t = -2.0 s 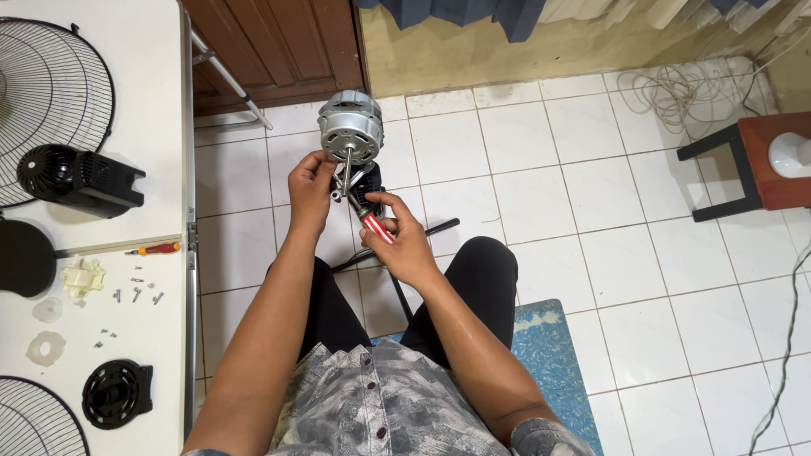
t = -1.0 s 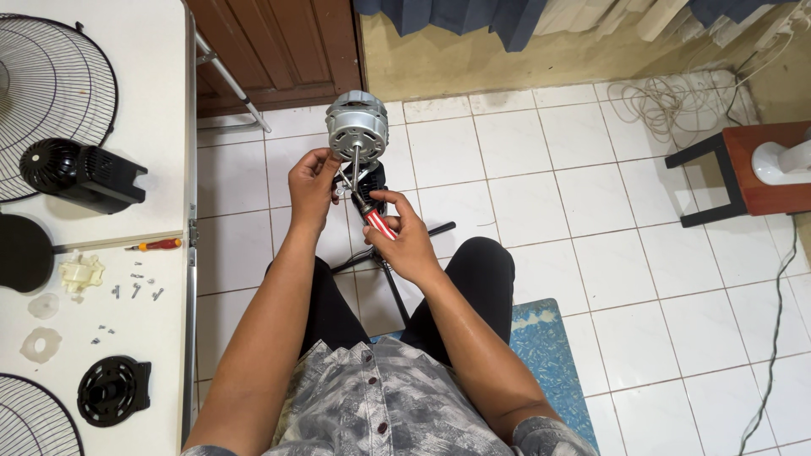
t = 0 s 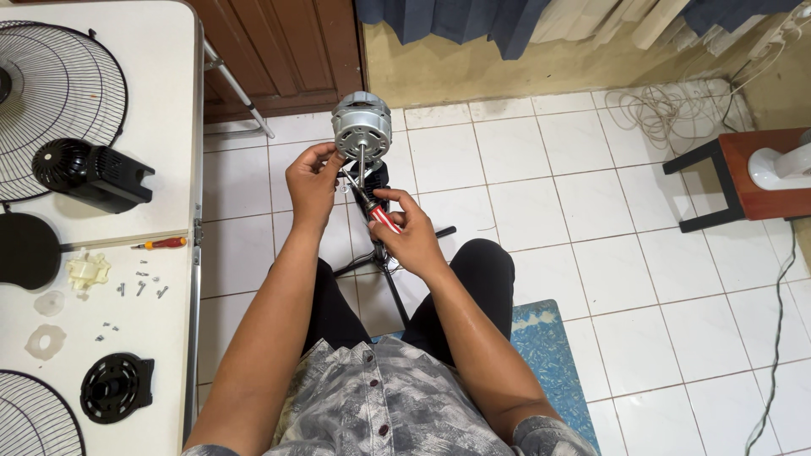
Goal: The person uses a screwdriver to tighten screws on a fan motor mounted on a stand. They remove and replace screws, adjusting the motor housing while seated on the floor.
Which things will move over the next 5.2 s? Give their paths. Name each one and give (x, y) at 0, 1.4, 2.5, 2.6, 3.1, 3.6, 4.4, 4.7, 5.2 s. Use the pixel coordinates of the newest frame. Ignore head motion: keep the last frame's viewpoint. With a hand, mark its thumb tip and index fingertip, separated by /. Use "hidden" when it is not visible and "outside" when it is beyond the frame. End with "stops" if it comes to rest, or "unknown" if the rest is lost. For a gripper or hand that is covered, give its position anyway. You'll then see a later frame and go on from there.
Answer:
red and white handled screwdriver: (379, 214) (391, 211) (385, 203) (386, 203) (385, 205) (394, 199) (393, 190) (398, 183) (399, 170)
silver fan motor: (362, 127) (362, 128) (361, 128) (361, 129) (361, 129) (357, 130) (355, 124) (349, 119) (351, 112)
left hand: (343, 150)/(341, 148) (343, 161)/(341, 156) (346, 161)/(340, 160) (346, 162)/(339, 161) (342, 157)/(338, 151) (350, 152)/(333, 116) (364, 127)/(359, 91) (359, 117)/(351, 86) (360, 110)/(351, 88)
right hand: (373, 226)/(376, 194) (383, 223)/(383, 193) (379, 214)/(378, 185) (380, 214)/(378, 184) (381, 217)/(378, 187) (394, 210)/(389, 190) (400, 193)/(400, 189) (409, 193)/(399, 178) (403, 173)/(408, 185)

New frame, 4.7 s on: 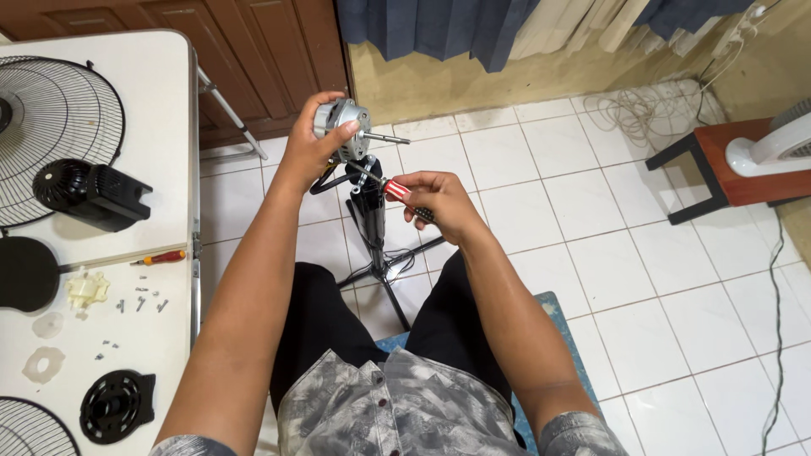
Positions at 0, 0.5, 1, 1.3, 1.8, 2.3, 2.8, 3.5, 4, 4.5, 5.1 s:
red and white handled screwdriver: (394, 189) (395, 176) (391, 176) (391, 177) (391, 177) (391, 166) (391, 164) (395, 160) (398, 165) stops
silver fan motor: (343, 130) (344, 124) (339, 125) (338, 122) (331, 131) (327, 128) (329, 129) (329, 126) (336, 132) stops
left hand: (353, 127)/(343, 99) (354, 121)/(343, 101) (352, 124)/(342, 98) (327, 135)/(336, 92) (321, 144)/(322, 104) (320, 140)/(317, 101) (323, 141)/(319, 104) (328, 138)/(300, 99) (333, 156)/(324, 141) (327, 172)/(330, 163) (328, 166)/(332, 166)
right hand: (406, 197)/(395, 184) (399, 179)/(404, 190) (398, 177)/(399, 183) (401, 181)/(396, 181) (395, 178)/(393, 184) (401, 167)/(410, 168) (391, 174)/(400, 161) (393, 163)/(411, 150) (405, 173)/(418, 163) (398, 179)/(410, 165) (404, 177)/(419, 157)

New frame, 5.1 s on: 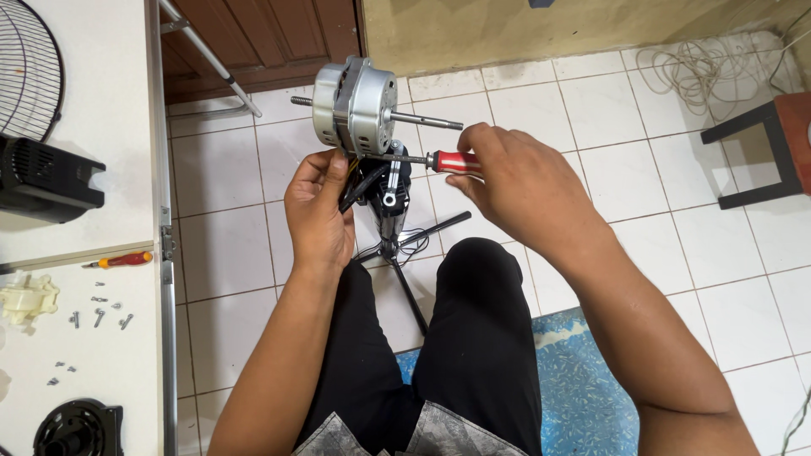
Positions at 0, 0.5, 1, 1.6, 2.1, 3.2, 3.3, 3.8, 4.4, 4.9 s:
right hand: (449, 182)/(473, 153) (442, 198)/(469, 151) (452, 191)/(476, 153) (454, 176)/(469, 148) (449, 188)/(463, 163) (455, 182)/(470, 161) (453, 185)/(469, 158) (453, 191)/(468, 175) (451, 200)/(463, 168) (454, 198)/(463, 171)

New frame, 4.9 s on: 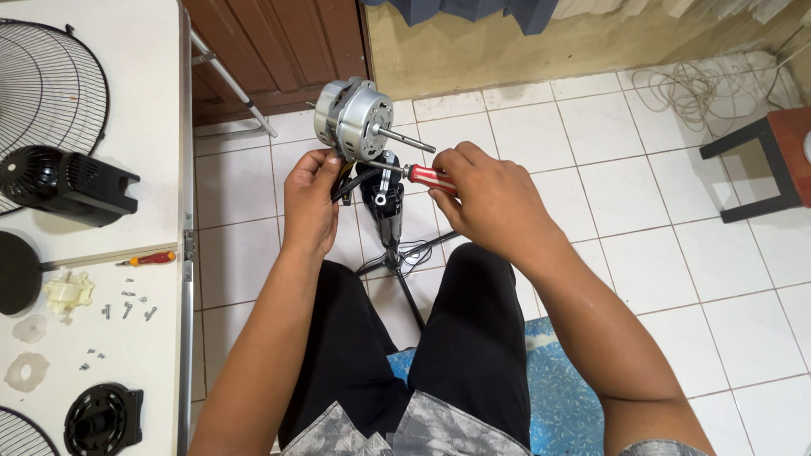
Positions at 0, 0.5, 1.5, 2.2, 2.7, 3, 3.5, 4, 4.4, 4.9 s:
left hand: (334, 155)/(342, 158) (338, 158)/(346, 159) (336, 157)/(347, 156) (335, 156)/(345, 155) (335, 160)/(343, 156) (337, 167)/(344, 159) (341, 175)/(343, 163) (335, 164)/(341, 161) (327, 162)/(331, 159) (327, 159)/(334, 157)
right hand: (434, 193)/(442, 169) (444, 200)/(448, 169) (425, 202)/(447, 179) (416, 200)/(440, 164) (426, 193)/(444, 171) (427, 193)/(442, 173) (437, 187)/(452, 167) (437, 190)/(449, 170) (422, 185)/(433, 169) (421, 185)/(431, 164)

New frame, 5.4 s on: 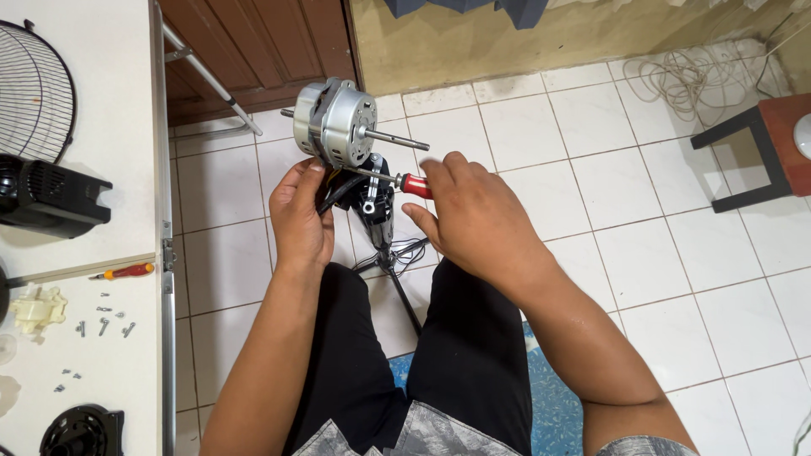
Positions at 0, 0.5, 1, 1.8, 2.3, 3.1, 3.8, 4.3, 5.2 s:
red and white handled screwdriver: (412, 185) (411, 188) (391, 187) (397, 192) (395, 191) (396, 193) (408, 192) (410, 192) (416, 196)
left hand: (316, 167)/(324, 167) (317, 164)/(324, 164) (311, 166)/(320, 165) (303, 167)/(312, 168) (291, 166)/(302, 179) (311, 166)/(310, 156) (313, 162)/(312, 140) (318, 164)/(306, 152) (321, 165)/(308, 154)
right hand: (411, 210)/(429, 174) (412, 198)/(432, 177) (408, 209)/(381, 175) (400, 206)/(394, 178) (399, 205)/(393, 178) (400, 206)/(392, 178) (409, 202)/(420, 192) (405, 201)/(414, 187) (416, 208)/(412, 183)

